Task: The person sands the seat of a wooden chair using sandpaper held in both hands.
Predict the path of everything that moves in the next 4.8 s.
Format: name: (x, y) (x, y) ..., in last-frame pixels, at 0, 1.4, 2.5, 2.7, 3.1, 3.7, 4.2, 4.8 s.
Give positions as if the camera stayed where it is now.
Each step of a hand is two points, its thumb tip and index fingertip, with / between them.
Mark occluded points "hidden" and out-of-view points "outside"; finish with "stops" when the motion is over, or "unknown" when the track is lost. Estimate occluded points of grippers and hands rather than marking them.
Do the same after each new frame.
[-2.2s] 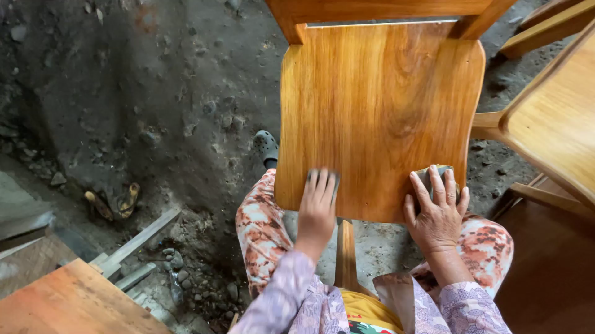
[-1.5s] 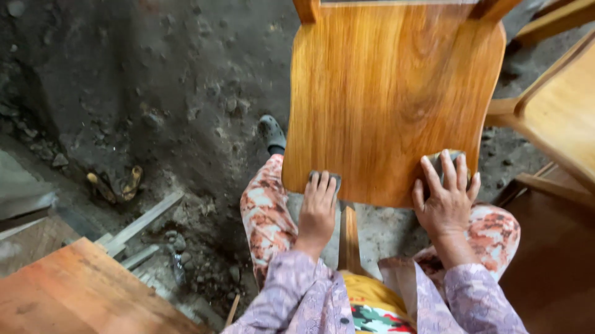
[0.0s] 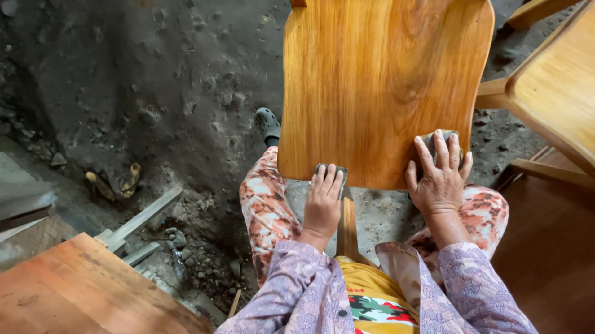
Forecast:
small dark gray sandpaper: (331, 176) (328, 169) (341, 93) (342, 80) (331, 156) (335, 160) (356, 46) (339, 124)
left hand: (339, 189)/(340, 171) (341, 180)/(338, 163) (354, 105)/(352, 87) (356, 93)/(353, 75) (342, 168)/(342, 151) (346, 173)/(346, 154) (368, 57)/(366, 39) (350, 133)/(350, 116)

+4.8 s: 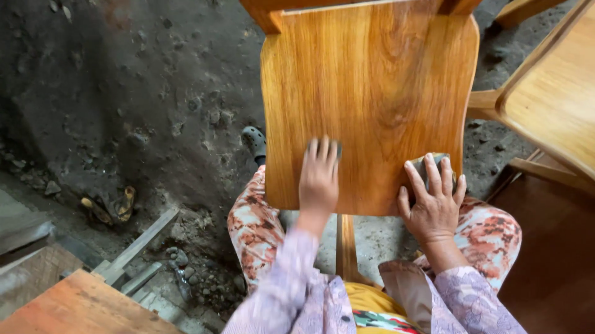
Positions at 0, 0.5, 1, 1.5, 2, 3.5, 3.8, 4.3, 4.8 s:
small dark gray sandpaper: (324, 151) (298, 180) (281, 65) (289, 188) (288, 123) (340, 100) (339, 34) (335, 186) (345, 25)
left hand: (337, 160)/(335, 142) (311, 189)/(307, 172) (294, 77)/(288, 58) (298, 200)/(297, 180) (296, 134)/(294, 113) (344, 114)/(348, 93) (348, 53)/(350, 26) (344, 198)/(346, 182) (351, 45)/(353, 19)

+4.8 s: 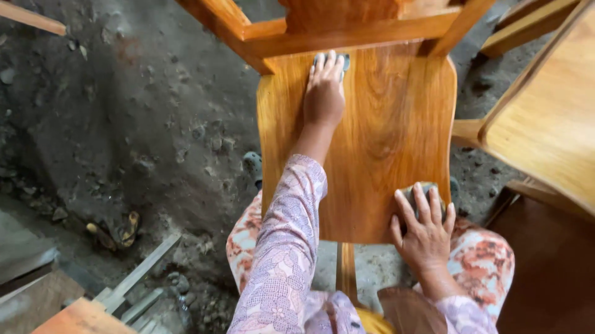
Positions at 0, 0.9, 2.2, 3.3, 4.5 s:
small dark gray sandpaper: (332, 64) (335, 89) (327, 147) (329, 231) (282, 196)
folded gray sandpaper with yellowish edge: (418, 198) (421, 200) (422, 198) (424, 198) (388, 214)
left hand: (338, 81)/(339, 58) (343, 100)/(344, 82) (337, 158)/(337, 140) (342, 247)/(338, 227) (294, 204)/(288, 186)
right hand: (395, 218)/(397, 194) (396, 219)/(398, 195) (399, 218)/(399, 193) (399, 217)/(398, 192) (374, 232)/(378, 212)

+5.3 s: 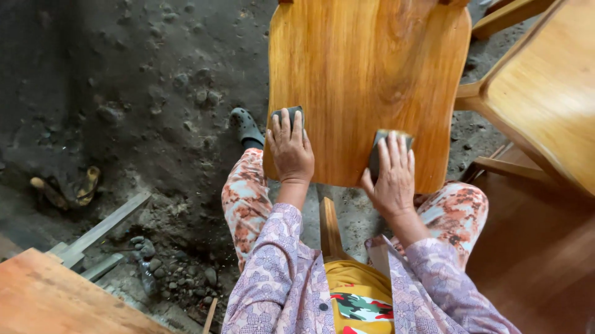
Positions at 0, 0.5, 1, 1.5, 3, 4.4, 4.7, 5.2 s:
folded gray sandpaper with yellowish edge: (390, 150) (394, 128) (411, 116) (406, 147) (413, 171) (404, 166) (406, 121) (374, 169)
right hand: (366, 173)/(380, 139) (368, 148)/(385, 117) (391, 136)/(398, 109) (399, 167)/(398, 140) (388, 184)/(403, 159) (392, 178)/(393, 159) (399, 136)/(396, 114) (366, 180)/(362, 162)

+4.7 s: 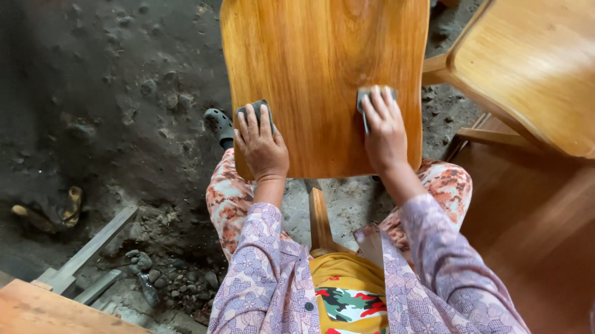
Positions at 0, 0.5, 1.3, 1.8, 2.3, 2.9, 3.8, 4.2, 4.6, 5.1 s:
folded gray sandpaper with yellowish edge: (376, 104) (348, 158) (349, 154) (353, 163) (353, 119) (367, 121) (329, 164) (329, 132) (333, 151) (338, 93)
right hand: (370, 120)/(364, 98) (341, 169)/(334, 152) (345, 165)/(337, 148) (347, 176)/(342, 158) (347, 132)/(341, 114) (360, 133)/(357, 115) (321, 178)/(317, 161) (324, 145)/(317, 127) (326, 165)/(321, 147) (330, 109)/(325, 90)

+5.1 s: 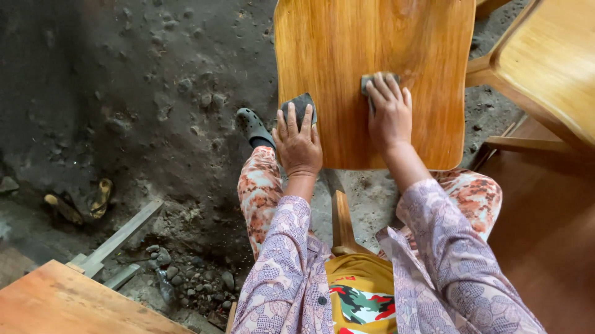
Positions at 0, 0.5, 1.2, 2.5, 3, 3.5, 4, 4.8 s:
folded gray sandpaper with yellowish edge: (379, 88) (384, 155) (407, 165) (432, 102) (431, 113) (433, 89) (429, 136) (428, 116)
right hand: (370, 104)/(367, 85) (378, 167)/(373, 148) (397, 183)/(396, 160) (419, 118)/(420, 96) (422, 131)/(420, 106) (412, 101)/(417, 81) (415, 145)/(417, 128) (415, 124)/(415, 107)

